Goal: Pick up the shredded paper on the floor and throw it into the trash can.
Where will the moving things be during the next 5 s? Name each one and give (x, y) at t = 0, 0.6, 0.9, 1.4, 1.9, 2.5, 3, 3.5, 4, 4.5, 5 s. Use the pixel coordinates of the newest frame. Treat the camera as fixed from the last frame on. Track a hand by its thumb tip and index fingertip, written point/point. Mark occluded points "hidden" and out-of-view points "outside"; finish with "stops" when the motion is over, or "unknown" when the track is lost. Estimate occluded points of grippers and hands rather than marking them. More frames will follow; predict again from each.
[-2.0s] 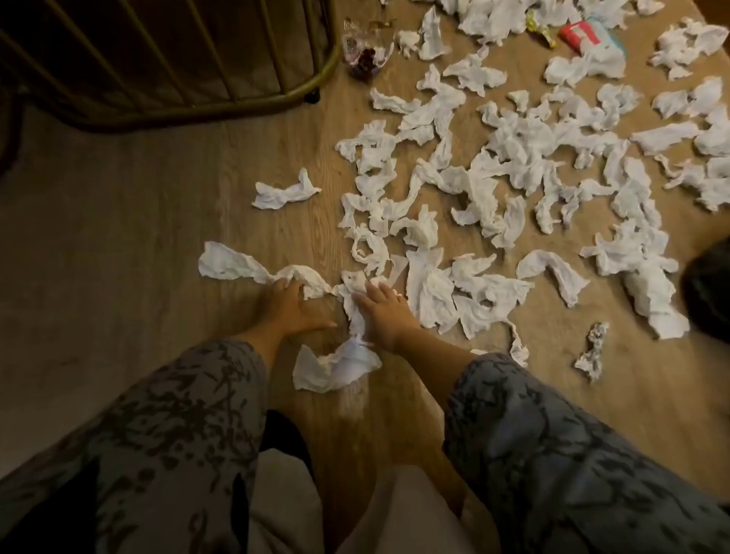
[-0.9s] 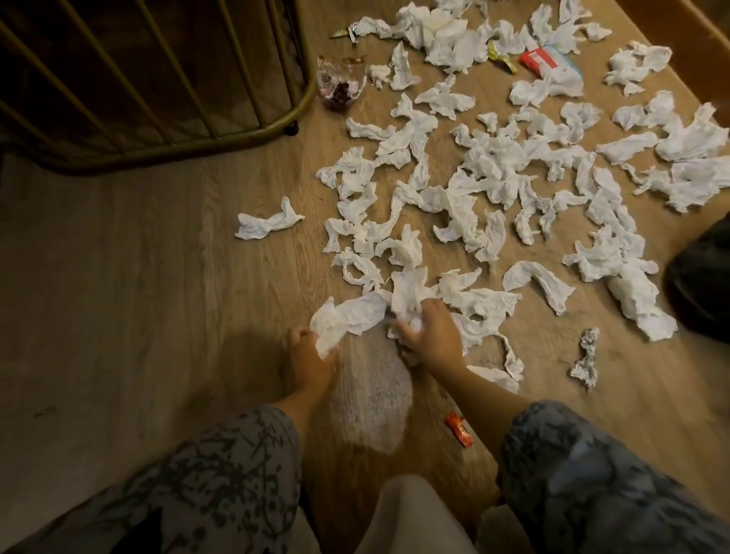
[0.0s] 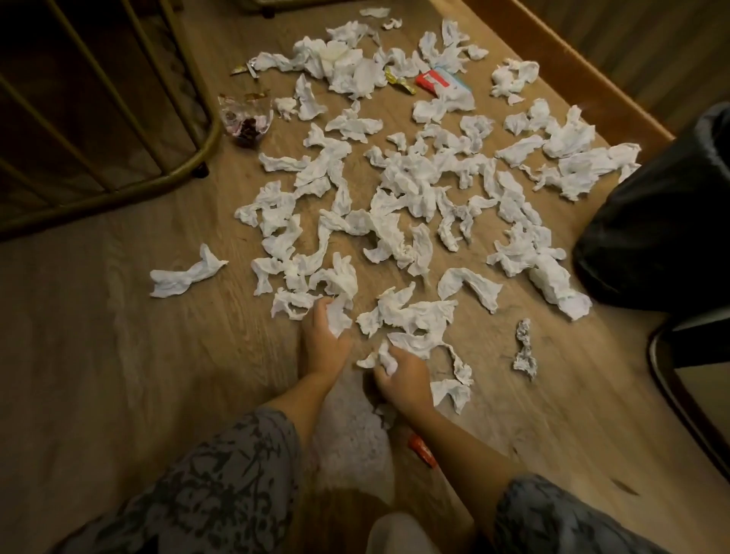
crumpled white tissue wad: (336, 316) (382, 269) (435, 161) (673, 113) outside hidden hidden hidden hidden hidden hidden
crumpled white tissue wad: (383, 358) (484, 240) (559, 153) outside outside hidden hidden hidden hidden hidden hidden
small red candy wrapper: (423, 451) (423, 451) (423, 451) (423, 451) (423, 451) (423, 451) (423, 451) (417, 399) (412, 348) (455, 342) hidden
crumpled white tissue wad: (452, 393) (452, 393) (452, 393) (452, 393) (452, 393) (452, 393) (452, 393) (424, 411) (403, 324) (451, 353) (446, 362)
crumpled white tissue wad: (470, 284) (470, 284) (470, 284) (470, 284) (470, 284) (470, 284) (470, 284) (470, 284) (467, 283) (453, 281) (489, 322)
left hand: (346, 328)/(332, 302) (396, 274)/(382, 266) (451, 176)/(438, 158) (709, 92)/(635, 105) outside (558, 197)/(558, 189) (466, 398)/(443, 340) (430, 417)/(421, 395) (400, 305)/(397, 310) (466, 362)/(456, 310) (446, 352)/(446, 342)
right hand: (378, 365)/(382, 370) (470, 231)/(476, 245) (550, 149)/(574, 134) outside outside (613, 185)/(611, 168) (480, 341)/(493, 313) (461, 393)/(448, 356) (500, 303)/(487, 289) (466, 320)/(468, 301) (492, 328)/(499, 330)

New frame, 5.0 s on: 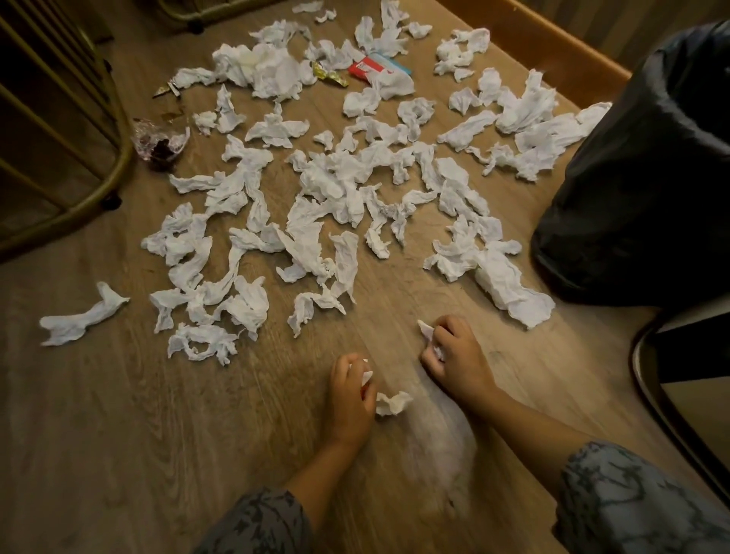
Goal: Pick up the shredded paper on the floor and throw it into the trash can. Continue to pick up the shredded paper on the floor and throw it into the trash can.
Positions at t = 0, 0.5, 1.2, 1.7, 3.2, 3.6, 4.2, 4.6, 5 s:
crumpled white tissue wad: (376, 391) (319, 294) (305, 335) (379, 231) hidden hidden hidden hidden hidden
crumpled white tissue wad: (431, 337) (352, 268) (379, 302) (466, 242) hidden hidden hidden hidden hidden
crumpled white tissue wad: hidden hidden hidden hidden hidden (466, 238) (403, 258) (394, 223) (403, 251)
crumpled white tissue wad: (513, 291) (513, 291) (513, 291) (513, 291) (513, 291) (492, 270) (496, 307) (480, 212) (471, 243)
left hand: (371, 381)/(369, 369) (349, 307)/(313, 275) (311, 332)/(308, 318) (406, 234)/(398, 244) (540, 308)/(544, 299) (461, 286)/(473, 245) (406, 269)/(410, 259) (416, 237)/(397, 235) (418, 256)/(409, 245)
right hand: (426, 346)/(433, 348) (339, 276)/(348, 253) (375, 313)/(383, 292) (445, 230)/(468, 240) (587, 357)/(579, 356) (501, 298)/(525, 266) (495, 304)/(493, 293) (486, 213)/(480, 194) (465, 266)/(468, 269)

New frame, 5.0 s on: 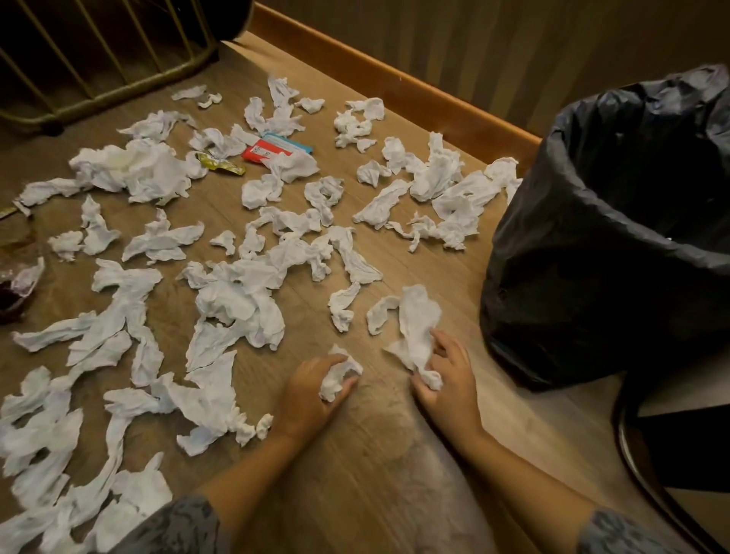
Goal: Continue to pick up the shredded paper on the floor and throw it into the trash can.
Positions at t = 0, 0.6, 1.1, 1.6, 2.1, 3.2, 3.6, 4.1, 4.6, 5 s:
crumpled white tissue wad: (339, 372) (348, 356) (362, 330) (531, 253) (691, 199) hidden hidden hidden hidden hidden
crumpled white tissue wad: (415, 334) (392, 323) (446, 343) (598, 246) (660, 211) hidden hidden hidden hidden hidden
crumpled white tissue wad: hidden hidden hidden hidden hidden outside outside outside (84, 506) (74, 519)
crumpled white tissue wad: hidden hidden hidden hidden hidden (164, 420) (155, 418) (134, 518) (217, 428) (236, 402)
left hand: (357, 377)/(345, 361) (360, 358)/(341, 348) (368, 331)/(372, 314) (556, 244)/(504, 207) outside/(687, 125) (109, 421)/(112, 410) outside/(61, 524) outside (148, 499)/(126, 459) (114, 493)/(102, 500)
right hand: (415, 371)/(419, 375) (378, 357)/(378, 334) (435, 351)/(439, 329) (728, 197)/(681, 226) outside (176, 438)/(196, 400) (106, 547)/(149, 422) (153, 500)/(139, 495) (225, 443)/(232, 422) (248, 414)/(239, 405)

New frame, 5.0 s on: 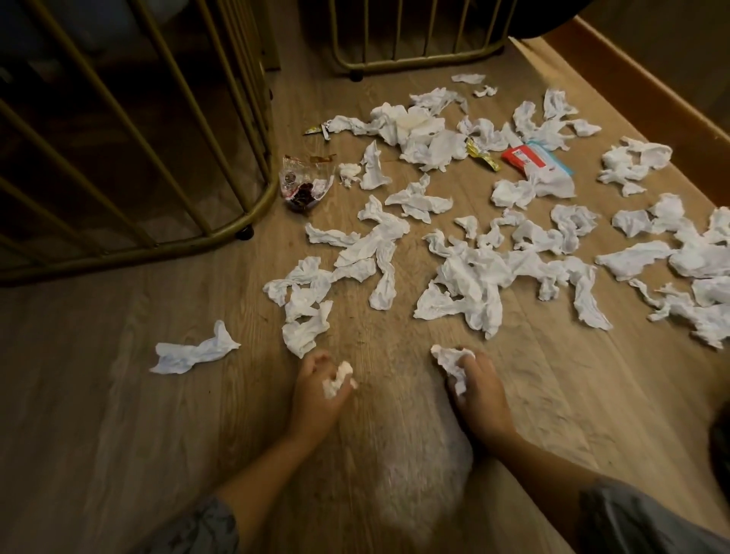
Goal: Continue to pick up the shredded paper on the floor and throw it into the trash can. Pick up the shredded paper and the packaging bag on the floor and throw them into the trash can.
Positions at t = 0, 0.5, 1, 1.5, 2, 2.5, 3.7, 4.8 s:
crumpled white tissue wad: (338, 379) (422, 238) outside outside hidden hidden hidden hidden
crumpled white tissue wad: (452, 364) (496, 237) outside outside hidden hidden hidden hidden
crumpled white tissue wad: (195, 352) hidden hidden hidden hidden hidden (247, 301) (335, 234)
crumpled white tissue wad: (306, 328) hidden hidden hidden hidden hidden (316, 330) (364, 222)
left hand: (350, 376)/(341, 375) (451, 263)/(425, 249) outside/(725, 163) outside outside (584, 186)/(595, 172) (245, 307)/(256, 290) (327, 230)/(334, 228)
right hand: (452, 379)/(451, 368) (475, 239)/(486, 233) outside outside outside (633, 193)/(627, 191) (312, 341)/(316, 339) (378, 214)/(384, 217)

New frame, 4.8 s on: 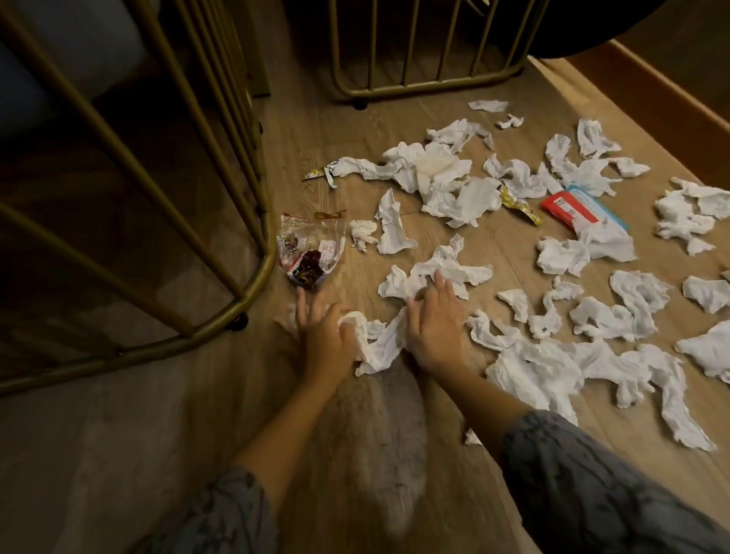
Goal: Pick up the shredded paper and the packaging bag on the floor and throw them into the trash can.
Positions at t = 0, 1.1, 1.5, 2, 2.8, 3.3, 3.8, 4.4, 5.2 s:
crumpled white tissue wad: (358, 335) (481, 207) outside outside hidden hidden hidden hidden hidden
crumpled white tissue wad: (399, 326) (580, 211) outside outside hidden hidden hidden hidden hidden
crumpled white tissue wad: (454, 270) (454, 270) (454, 270) (454, 270) (454, 270) (454, 270) (454, 270) (465, 270) (545, 325)
crumpled white tissue wad: (536, 375) (536, 375) (536, 375) (536, 375) (536, 375) (536, 375) (500, 405) (612, 370) (567, 398)
left hand: (345, 324)/(353, 315) (527, 238)/(481, 238) outside outside outside (600, 275)/(613, 268) (495, 408)/(506, 366) (445, 278)/(461, 264) (553, 352)/(547, 334)
right hand: (409, 299)/(414, 297) (555, 219)/(550, 195) outside outside outside (651, 291)/(647, 272) (489, 429)/(521, 391) (653, 391)/(643, 354) (576, 411)/(595, 373)

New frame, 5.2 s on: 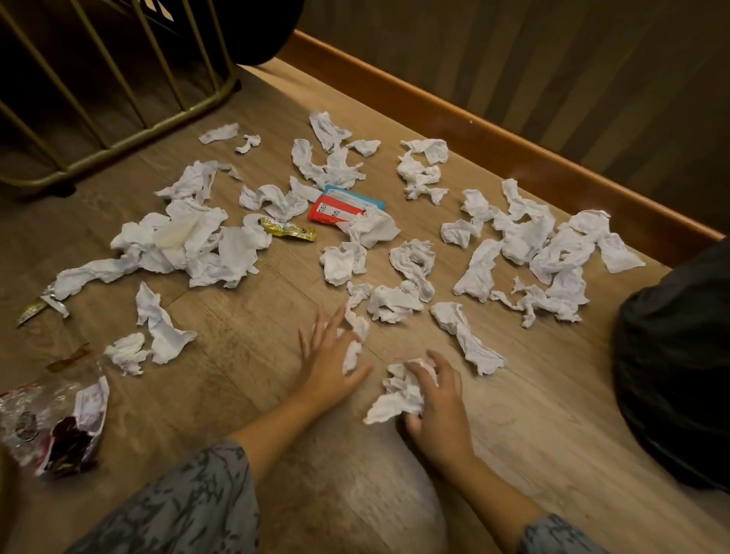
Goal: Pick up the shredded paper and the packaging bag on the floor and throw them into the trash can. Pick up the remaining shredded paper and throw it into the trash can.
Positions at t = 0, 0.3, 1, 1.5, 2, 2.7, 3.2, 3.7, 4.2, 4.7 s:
crumpled white tissue wad: (354, 340) (322, 362) (429, 235) outside hidden hidden hidden hidden hidden hidden
crumpled white tissue wad: (401, 392) (389, 401) (593, 185) outside hidden hidden hidden hidden hidden hidden
crumpled white tissue wad: (342, 262) (342, 262) (342, 262) (342, 262) (342, 262) (342, 262) (358, 258) (378, 295) (381, 224) (364, 285)
crumpled white tissue wad: (468, 337) (468, 337) (468, 337) (468, 337) (468, 337) (468, 337) (458, 339) (431, 274) (405, 255) (427, 276)
red and blue packaging bag: (343, 207) (343, 207) (343, 207) (343, 207) (343, 207) (343, 207) (343, 207) (343, 207) (343, 207) (372, 260)
left hand: (369, 362)/(361, 345) (335, 360)/(330, 350) (441, 243)/(444, 217) outside outside (427, 209)/(429, 204) (397, 287)/(354, 246) (367, 301)/(385, 285) (364, 249)/(394, 214) (371, 290)/(367, 276)
right hand: (407, 406)/(405, 363) (399, 399)/(394, 384) (559, 184)/(588, 226) outside outside (491, 250)/(487, 228) (465, 349)/(458, 317) (442, 260)/(448, 277) (400, 259)/(414, 245) (421, 277)/(426, 262)

